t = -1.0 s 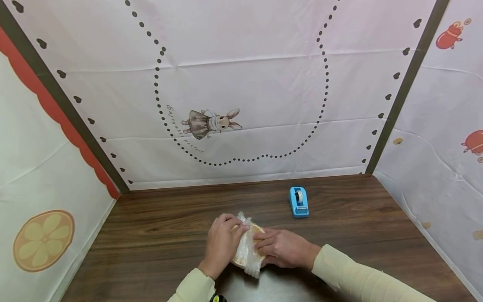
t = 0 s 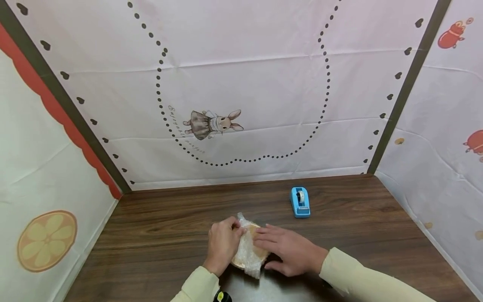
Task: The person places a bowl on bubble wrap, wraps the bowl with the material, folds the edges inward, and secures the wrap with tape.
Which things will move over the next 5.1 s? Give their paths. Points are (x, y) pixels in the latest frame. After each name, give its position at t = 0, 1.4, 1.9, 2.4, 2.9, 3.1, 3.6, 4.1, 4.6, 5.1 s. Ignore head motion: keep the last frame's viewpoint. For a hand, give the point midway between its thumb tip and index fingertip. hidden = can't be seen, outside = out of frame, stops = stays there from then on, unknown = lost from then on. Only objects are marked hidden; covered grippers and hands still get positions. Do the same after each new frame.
left hand: (234, 228) (233, 227) (232, 230) (234, 254) stops
right hand: (247, 254) (242, 265) (242, 264) (241, 263) (243, 260) (244, 259) (253, 245) (265, 229) (276, 218) (288, 207)

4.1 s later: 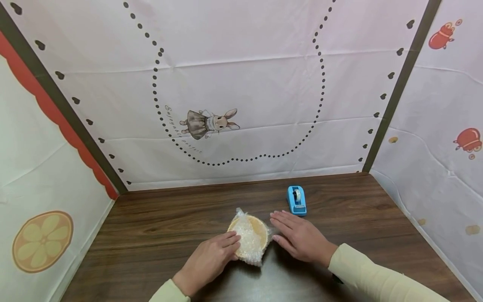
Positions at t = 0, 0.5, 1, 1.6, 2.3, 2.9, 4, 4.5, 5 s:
strip of clear tape: hidden hidden hidden hidden (297, 197) (299, 199) (300, 210) (298, 215) (286, 215)
right hand: (261, 227) (273, 216) (284, 206) (290, 200) (291, 200) (293, 205) (292, 218) (290, 221) (276, 217)

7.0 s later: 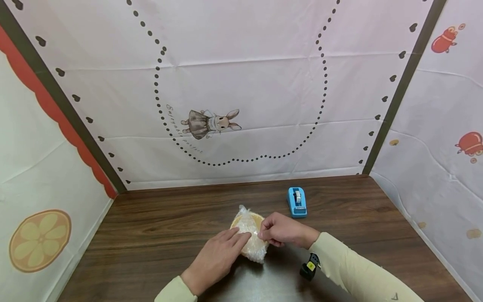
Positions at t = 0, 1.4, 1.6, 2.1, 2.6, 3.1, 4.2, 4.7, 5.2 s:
right hand: (253, 237) (252, 241) (253, 240) (254, 238) (256, 242) (257, 245) (261, 231) (271, 219) (279, 210)

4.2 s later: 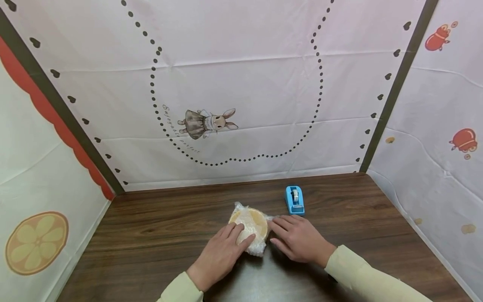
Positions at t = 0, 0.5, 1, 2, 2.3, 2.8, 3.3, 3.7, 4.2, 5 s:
right hand: (259, 230) (268, 218) (277, 209) (289, 197) (289, 198) (288, 199) (288, 199) (287, 200) (287, 199) (289, 208)

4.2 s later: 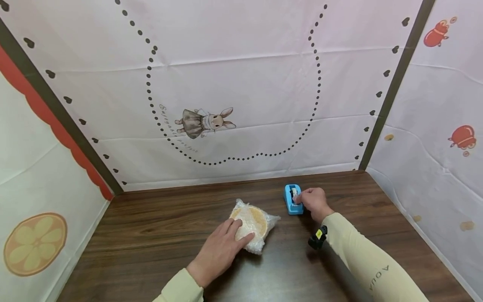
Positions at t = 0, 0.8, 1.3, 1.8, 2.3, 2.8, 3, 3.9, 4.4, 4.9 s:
strip of clear tape: (294, 198) (296, 203) (298, 207) (298, 211) (293, 218) (271, 201) (266, 201) (248, 206) (244, 205) (244, 207)
right hand: (286, 197) (288, 207) (289, 212) (289, 215) (283, 219) (264, 204) (257, 202) (237, 204) stops

